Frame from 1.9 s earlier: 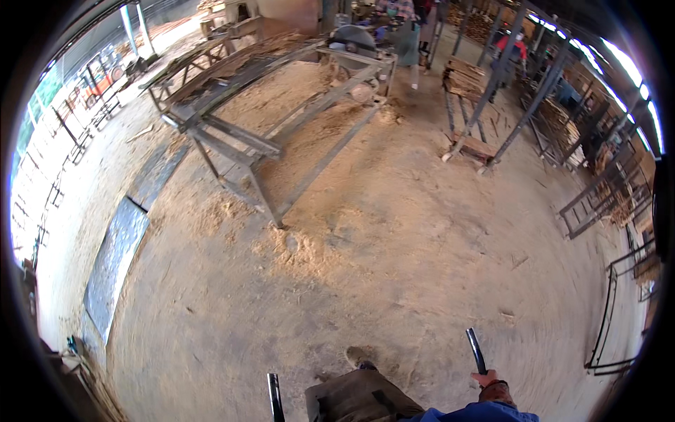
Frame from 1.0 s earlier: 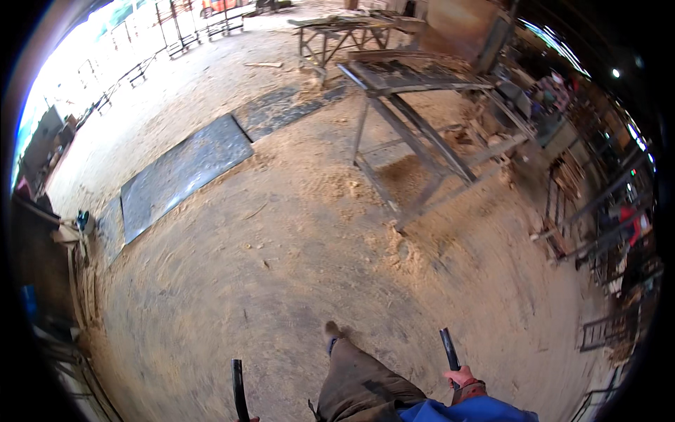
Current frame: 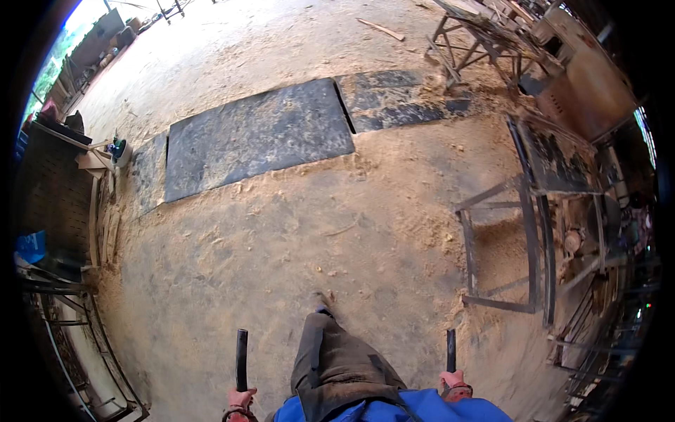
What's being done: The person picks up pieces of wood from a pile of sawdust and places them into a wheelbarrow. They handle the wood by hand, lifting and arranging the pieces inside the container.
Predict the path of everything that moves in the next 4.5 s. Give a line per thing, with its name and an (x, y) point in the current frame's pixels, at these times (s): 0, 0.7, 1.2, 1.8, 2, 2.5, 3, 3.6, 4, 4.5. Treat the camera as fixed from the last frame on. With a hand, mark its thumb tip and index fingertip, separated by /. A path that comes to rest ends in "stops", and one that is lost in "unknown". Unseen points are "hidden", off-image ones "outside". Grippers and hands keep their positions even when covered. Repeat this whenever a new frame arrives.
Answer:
black two-handled wheelbarrow: (451, 351) (426, 212) (379, 115) (354, 52) (351, 37) (338, 16) outside outside outside outside
left hand: (256, 391)/(250, 393) (217, 248)/(207, 252) (203, 168)/(194, 170) (221, 78)/(215, 79) (226, 57)/(220, 59) (227, 36)/(225, 38) (240, 16)/(237, 17) outside outside outside
right hand: (442, 375)/(445, 379) (426, 246)/(430, 252) (384, 144)/(389, 150) (358, 73)/(363, 78) (356, 54)/(360, 59) (339, 26)/(344, 30) (338, 2)/(341, 5) outside outside outside

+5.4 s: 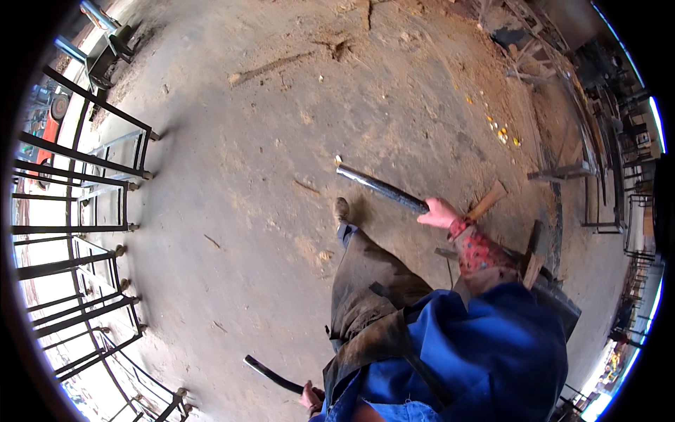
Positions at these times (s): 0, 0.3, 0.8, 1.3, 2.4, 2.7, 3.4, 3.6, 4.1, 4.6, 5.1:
black two-handled wheelbarrow: (551, 301) (546, 252) (496, 130) (403, 44) outside outside outside outside outside outside outside
left hand: (309, 383)/(314, 390) (256, 334)/(259, 343) (194, 224)/(195, 232) (181, 114)/(178, 120) (215, 20)/(210, 20) (220, 17)/(217, 18) (262, 1)/(256, 6) (270, 1)/(264, 5) outside outside outside
right hand: (419, 219)/(425, 213) (393, 163)/(400, 159) (349, 85)/(358, 85) (319, 41)/(327, 43) outside outside (384, 3)/(387, 4) (391, 9)/(395, 11) (394, 18)/(398, 20) (380, 4)/(381, 6) outside

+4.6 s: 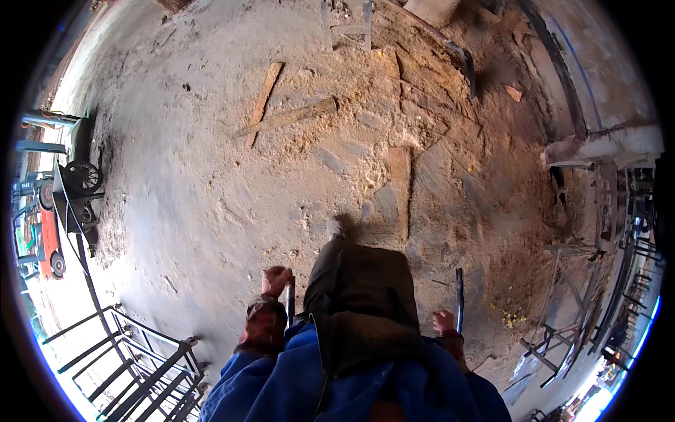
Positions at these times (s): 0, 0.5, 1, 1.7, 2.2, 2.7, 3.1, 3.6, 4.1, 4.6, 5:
bunch of long wood slabs: (290, 116) (290, 116) (290, 116) (290, 116) (289, 119) (269, 93) (257, 104) (264, 101) (265, 96) (301, 120) (311, 115)
thin wood strip: (393, 78) (393, 78) (393, 78) (393, 78) (393, 78) (393, 78) (393, 78) (385, 81) (329, 82) (328, 101) (324, 106)
left hand: (290, 270)/(289, 272) (277, 203)/(276, 205) (286, 143)/(282, 149) (293, 126)/(289, 124) (291, 123)/(289, 110) (269, 104)/(261, 100) (253, 112)/(245, 110) (266, 102)/(262, 102) (270, 91)/(266, 92) (303, 117)/(301, 120) (314, 121)/(309, 120)
right hand: (433, 314)/(433, 319) (410, 267)/(410, 270) (405, 129)/(405, 130) (368, 131)/(370, 133) (362, 126)/(364, 127) (360, 118)/(362, 118) (400, 103)/(407, 101) (380, 94)/(384, 96) (322, 93)/(322, 95) (303, 121)/(306, 124) (297, 132)/(304, 133)

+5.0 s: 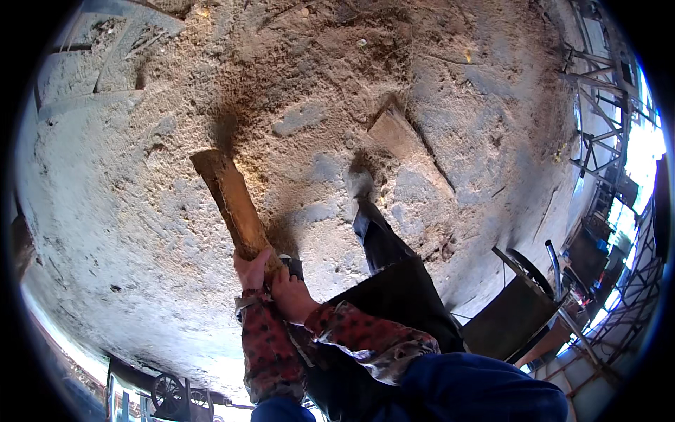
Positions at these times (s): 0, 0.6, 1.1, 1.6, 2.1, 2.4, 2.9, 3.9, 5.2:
bunch of long wood slabs: (248, 237) (262, 231) (266, 221) (267, 215) (265, 212) (265, 221) (252, 237) (264, 352) (584, 323)
wide tapered wood plank: (408, 146) (408, 146) (408, 149) (399, 71) (388, 70) (393, 80) (439, 161) (456, 361) (505, 379)
narrow sawdust-covered wood slab: hidden hidden hidden hidden hidden (407, 195) (443, 139) (461, 352) (496, 381)
left hand: (265, 247)/(252, 241) (273, 253)/(265, 246) (280, 247)/(272, 241) (286, 242)/(278, 236) (284, 241)/(277, 235) (280, 243)/(273, 236) (257, 248)/(249, 235) (246, 375)/(229, 350) (585, 333)/(588, 320)
right hand: (277, 293)/(281, 277) (402, 144)/(415, 128) (410, 144)/(416, 142) (391, 87)/(402, 81) (387, 82)/(393, 79) (397, 80)/(404, 76) (447, 187)/(453, 179) (436, 380)/(436, 371) (490, 393)/(482, 394)

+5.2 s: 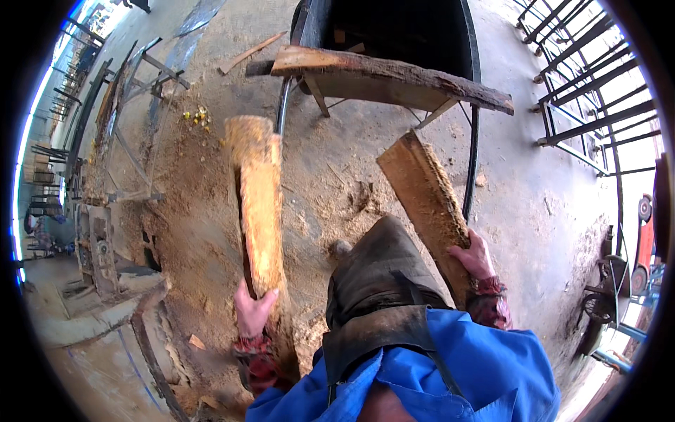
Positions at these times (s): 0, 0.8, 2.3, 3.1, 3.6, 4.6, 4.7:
bunch of long wood slabs: (260, 237) (378, 10) hidden hidden hidden hidden hidden
wide tapered wood plank: (432, 211) (494, 88) outside outside stops
narrow sawdust-covered wood slab: (447, 195) (511, 98) (507, 120) (532, 110) (490, 80) (416, 73) (414, 71)
left hand: (275, 289)/(262, 274) (385, 48)/(379, 27) (334, 36)/(328, 36) (401, 53)/(398, 55) (430, 87)/(427, 71) (331, 59)/(327, 49) (344, 73)/(339, 64)
right hand: (452, 247)/(463, 236) (510, 126)/(511, 121) (511, 110)/(509, 119) (537, 69)/(533, 73) (523, 55)/(523, 54) (481, 188)/(476, 192) (479, 211)/(475, 216)

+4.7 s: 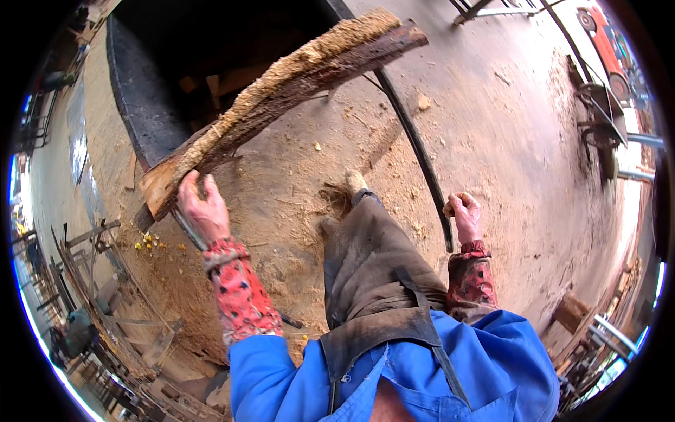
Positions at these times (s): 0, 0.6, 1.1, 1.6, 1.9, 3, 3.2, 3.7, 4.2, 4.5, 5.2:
narrow sawdust-covered wood slab: (280, 79) (265, 81) stops
long bark-covered wood slab: (388, 139) (388, 139) (388, 139) (388, 139) (393, 133) (474, 104) (497, 82) (533, 81) (389, 179) (332, 181) (191, 161)
left hand: (211, 177)/(198, 172) (395, 145)/(382, 148) (410, 151)/(402, 153) (421, 151)/(407, 159) (425, 148)/(410, 160) (413, 149)/(406, 154) (420, 145)/(408, 152) (416, 230)/(411, 227) (310, 282)/(308, 274) (256, 276)/(258, 278) (146, 266)/(148, 278)
right hand: (452, 193)/(450, 200) (458, 183)/(458, 191) (452, 191)/(454, 191) (390, 147)/(387, 140) (386, 140)/(383, 136) (481, 124)/(479, 122) (503, 102)/(499, 97) (568, 64)/(579, 45) (424, 138)/(414, 133) (370, 150)/(373, 159) (223, 143)/(198, 121)

